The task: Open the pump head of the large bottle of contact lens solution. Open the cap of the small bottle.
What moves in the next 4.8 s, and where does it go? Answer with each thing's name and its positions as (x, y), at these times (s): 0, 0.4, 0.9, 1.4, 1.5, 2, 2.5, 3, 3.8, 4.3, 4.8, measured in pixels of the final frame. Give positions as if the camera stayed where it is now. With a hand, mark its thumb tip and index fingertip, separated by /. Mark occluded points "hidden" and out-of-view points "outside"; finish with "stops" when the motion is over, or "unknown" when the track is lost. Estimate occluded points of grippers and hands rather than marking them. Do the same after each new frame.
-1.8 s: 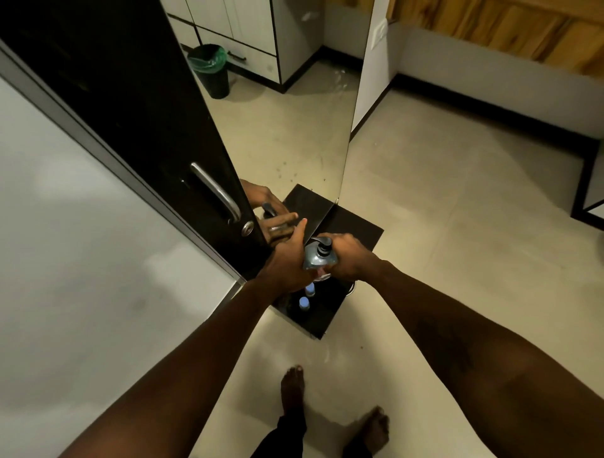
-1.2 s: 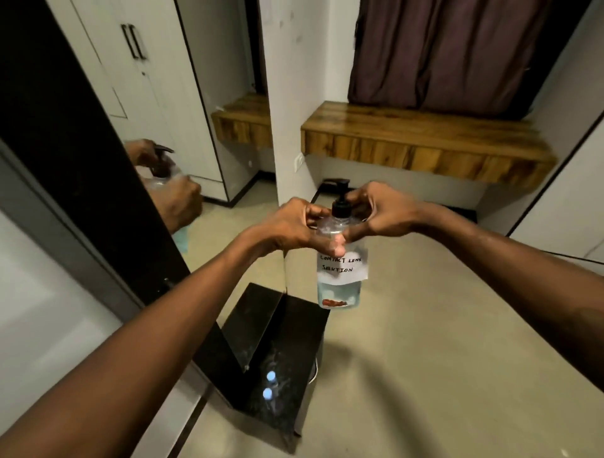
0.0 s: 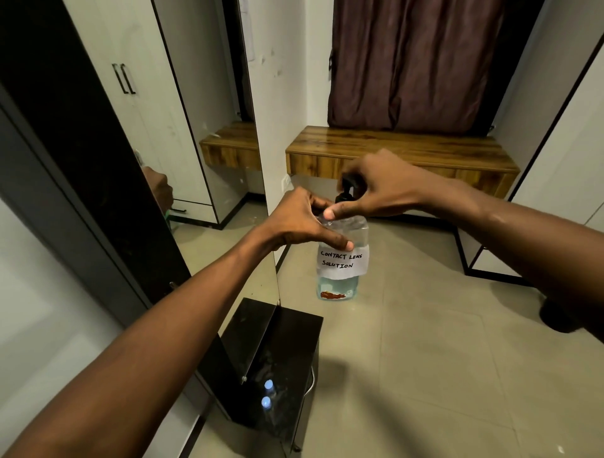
large clear labelled solution bottle: (341, 259) (328, 269) (321, 274) (301, 294) (291, 301) (275, 328) (271, 328) (271, 325) (267, 338) stops
black pump head with white tube: (347, 194) (341, 199) (324, 211) (328, 214) (334, 222) (342, 292) (296, 362) (292, 361) (287, 359) stops
small clear bottle: (271, 395) (271, 395) (271, 395) (271, 395) (271, 395) (271, 395) (271, 395) (271, 395) (271, 395) (269, 387) (288, 319)
small blue cap: (269, 384) (269, 384) (269, 384) (269, 384) (269, 384) (269, 384) (269, 384) (269, 384) (269, 384) (273, 380) (296, 305)
left hand: (343, 244)/(338, 227) (332, 254)/(330, 227) (328, 260)/(324, 234) (307, 295)/(302, 265) (299, 303)/(294, 274) (291, 325)/(272, 315) (280, 331)/(266, 326) (284, 335)/(265, 322) (261, 378)/(247, 368) (259, 377)/(247, 366) (299, 324)/(290, 305)
right hand: (331, 214)/(340, 190) (322, 216)/(321, 206) (299, 230)/(315, 214) (334, 228)/(313, 218) (338, 231)/(322, 223) (339, 303)/(341, 297) (290, 367)/(301, 368) (287, 365)/(298, 365) (287, 380)/(280, 372) (277, 385)/(269, 382) (292, 307)/(295, 307)

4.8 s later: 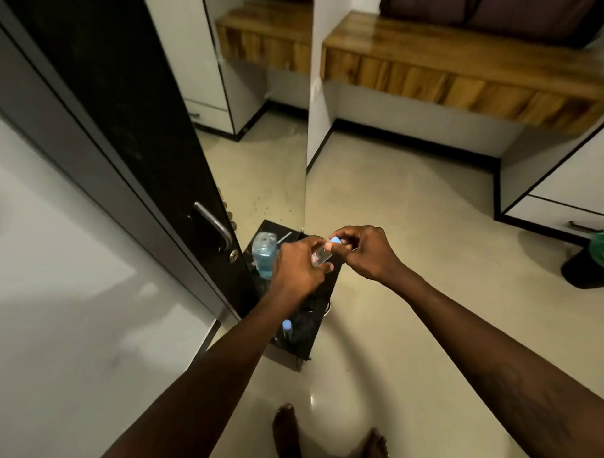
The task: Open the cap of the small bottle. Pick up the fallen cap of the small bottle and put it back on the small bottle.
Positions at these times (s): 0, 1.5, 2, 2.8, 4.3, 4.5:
small clear bottle: (322, 254) (304, 252) (291, 300) (292, 311) stops
small blue cap: (335, 242) (358, 219) (313, 310) hidden (301, 316) (301, 316)
left hand: (336, 262)/(326, 240) (310, 258)/(308, 251) (292, 297)/(287, 301) (305, 315)/(293, 306) (222, 434)/(210, 411) (210, 446)/(199, 432)
right hand: (331, 243)/(333, 243) (362, 227)/(357, 211) (313, 315)/(316, 316) (296, 313)/(298, 320) (269, 394)/(271, 385) (250, 405)/(249, 396)

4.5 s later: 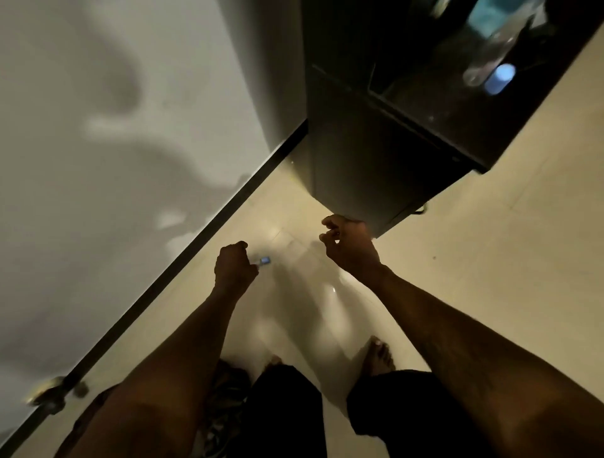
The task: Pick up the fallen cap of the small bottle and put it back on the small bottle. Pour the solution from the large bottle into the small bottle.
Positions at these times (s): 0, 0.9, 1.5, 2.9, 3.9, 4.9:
large clear labelled solution bottle: (495, 13) (495, 13) (495, 13) (495, 13) (495, 13) outside
small clear bottle: (255, 263) (291, 242) outside outside (460, 59) (503, 19)
small blue cap: (265, 261) (301, 235) outside outside (513, 86) (516, 86)
left hand: (257, 269)/(245, 250) (302, 245)/(297, 235) outside outside (473, 57)/(466, 38) outside
right hand: (325, 235)/(325, 225) (310, 223)/(312, 211) outside outside (519, 86)/(508, 67) outside

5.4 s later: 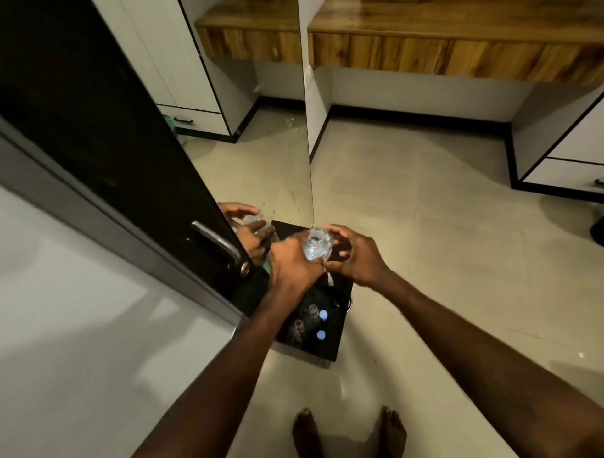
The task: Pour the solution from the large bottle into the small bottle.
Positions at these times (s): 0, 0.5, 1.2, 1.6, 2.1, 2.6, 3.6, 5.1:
large clear labelled solution bottle: (316, 248) (384, 259) (451, 303) (451, 303) (463, 241) (505, 212) (533, 215) (532, 223)
small clear bottle: (299, 330) (299, 330) (299, 328) (297, 324) (361, 256) (415, 229) (423, 239) (417, 251)
left hand: (328, 255)/(315, 240) (384, 262)/(379, 198) (302, 333)/(301, 326) (301, 326)/(299, 325) (384, 265)/(370, 233) (440, 236)/(436, 199) (451, 247)/(444, 206) (444, 259)/(437, 220)
right hand: (320, 269)/(326, 229) (373, 276)/(369, 218) (430, 309)/(440, 268) (425, 307)/(443, 266) (441, 275)/(467, 210) (482, 250)/(511, 171) (511, 244)/(510, 169) (515, 256)/(504, 181)

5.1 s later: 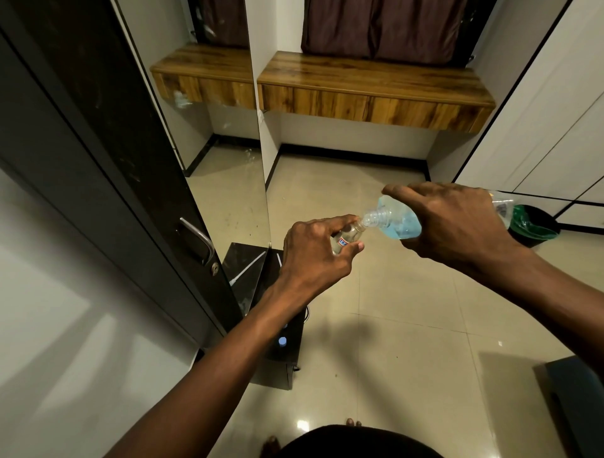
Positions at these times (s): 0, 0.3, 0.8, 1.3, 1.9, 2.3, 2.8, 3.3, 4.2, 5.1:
large clear labelled solution bottle: (418, 216) (418, 216) (417, 220) (367, 258) (340, 283) (340, 287) (340, 290) (343, 293) (375, 241) (378, 210)
small clear bottle: (274, 322) (274, 322) (274, 322) (274, 322) (274, 322) (274, 322) (277, 318) (275, 314) (321, 222) (322, 220)
small clear bottle: (345, 237) (345, 237) (346, 241) (308, 271) (264, 335) (266, 332) hidden hidden (266, 333) (266, 333)
left hand: (362, 239)/(356, 214) (363, 239)/(356, 215) (363, 243)/(355, 218) (322, 274)/(313, 254) (268, 339)/(266, 332) (272, 336)/(269, 326) (285, 319)/(279, 312) (273, 315)/(276, 318) (334, 216)/(323, 204) (340, 218)/(324, 199)
right hand: (407, 236)/(392, 187) (408, 236)/(391, 187) (403, 242)/(390, 193) (342, 264)/(360, 217) (324, 292)/(340, 257) (324, 297)/(341, 264) (324, 300)/(340, 266) (328, 307)/(343, 271) (347, 250)/(370, 205) (366, 232)/(366, 180)

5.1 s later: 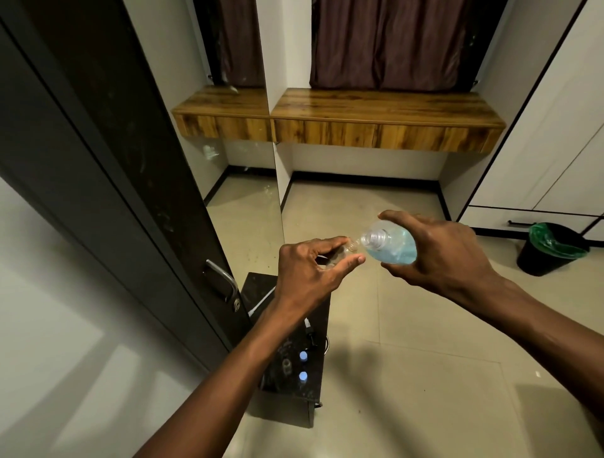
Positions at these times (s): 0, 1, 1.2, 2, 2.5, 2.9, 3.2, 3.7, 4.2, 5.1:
large clear labelled solution bottle: (398, 244) (408, 243) (409, 245) (412, 250) (411, 250) (409, 250) (410, 249) (411, 250) (408, 252) (358, 283)
small clear bottle: (342, 253) (343, 264) (344, 266) (346, 273) (345, 273) (343, 271) (345, 271) (344, 274) (343, 274) (304, 292)
left hand: (361, 254)/(344, 235) (363, 265)/(344, 244) (364, 267)/(345, 246) (368, 273)/(350, 254) (366, 272)/(349, 253) (365, 271)/(348, 252) (366, 271)/(347, 250) (366, 273)/(349, 254) (364, 274)/(348, 255) (314, 295)/(304, 280)
right hand: (387, 266)/(384, 214) (399, 261)/(382, 217) (402, 262)/(384, 218) (409, 265)/(386, 222) (409, 267)/(384, 223) (407, 266)/(382, 222) (406, 265)/(382, 220) (409, 268)/(384, 224) (403, 269)/(379, 224) (335, 286)/(352, 242)

